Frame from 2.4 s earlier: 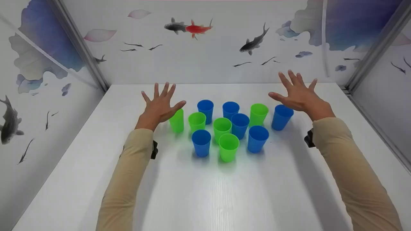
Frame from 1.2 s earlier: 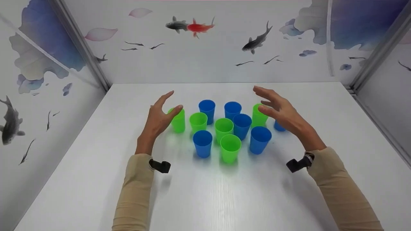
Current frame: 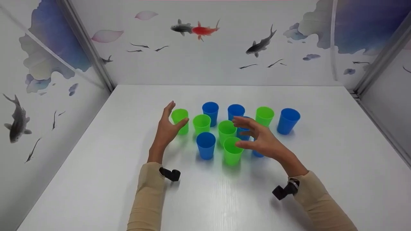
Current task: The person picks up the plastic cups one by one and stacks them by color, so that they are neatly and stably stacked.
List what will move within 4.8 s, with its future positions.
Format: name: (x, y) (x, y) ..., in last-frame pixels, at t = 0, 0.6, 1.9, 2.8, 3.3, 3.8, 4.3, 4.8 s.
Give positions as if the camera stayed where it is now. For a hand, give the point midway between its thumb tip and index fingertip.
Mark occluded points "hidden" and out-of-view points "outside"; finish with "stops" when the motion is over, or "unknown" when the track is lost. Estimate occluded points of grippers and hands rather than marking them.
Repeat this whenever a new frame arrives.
green plastic cup: (233, 151) (233, 151) (232, 151) (235, 136) (225, 116) (208, 103) (193, 100) (181, 98)
right hand: (238, 131) (235, 138) (232, 148) (234, 133) (225, 111) (208, 97) (193, 94) (183, 91)

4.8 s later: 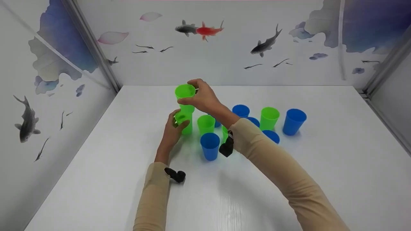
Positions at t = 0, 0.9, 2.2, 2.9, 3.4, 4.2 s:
green plastic cup: (186, 98) (180, 103) (183, 116) stops
right hand: (187, 92) (181, 97) (186, 102) (216, 98) (240, 104) (271, 99)

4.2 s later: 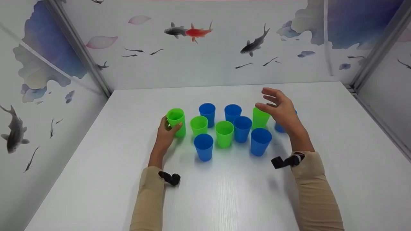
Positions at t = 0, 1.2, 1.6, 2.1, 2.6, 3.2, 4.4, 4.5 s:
green plastic cup: (260, 117) (261, 117) (260, 117) (259, 114) (259, 105) (248, 98) (200, 99) (198, 100)
right hand: (262, 97) (262, 108) (263, 112) (262, 108) (262, 100) (251, 92) (201, 92) (199, 93)

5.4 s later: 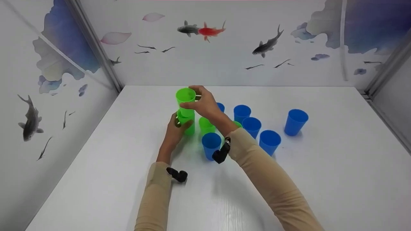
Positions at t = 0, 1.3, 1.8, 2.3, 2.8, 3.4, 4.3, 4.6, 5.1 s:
green plastic cup: (186, 102) (185, 113) stops
green plastic cup: (235, 126) (235, 126) (235, 126) (235, 126) (235, 126) (235, 126) (230, 133) (229, 131) (221, 114)
right hand: (189, 96) (210, 105) (229, 113) (238, 126) (241, 131) (238, 131) (233, 127) (231, 125) (223, 109)

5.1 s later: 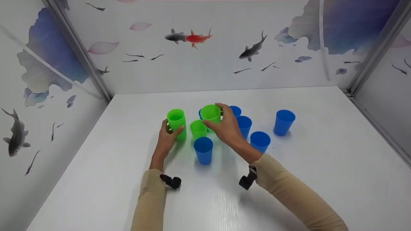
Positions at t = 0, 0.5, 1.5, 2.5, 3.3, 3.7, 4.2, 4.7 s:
green plastic cup: (211, 118) (196, 108) (177, 102) (176, 117) stops
right hand: (213, 113) (198, 102) (179, 96) (187, 103) (204, 110) (206, 118) (206, 123) (205, 126)

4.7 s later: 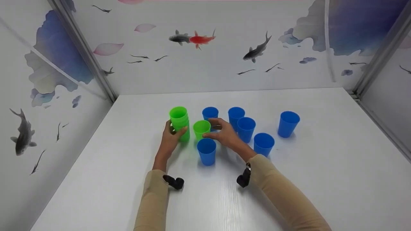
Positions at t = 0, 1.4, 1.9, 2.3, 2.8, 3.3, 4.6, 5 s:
green plastic cup: (202, 130) (200, 118) (194, 107) (183, 101) (179, 100) (178, 114) stops
right hand: (209, 127) (204, 113) (197, 102) (187, 94) (183, 94) (181, 99) (221, 105) (243, 103)

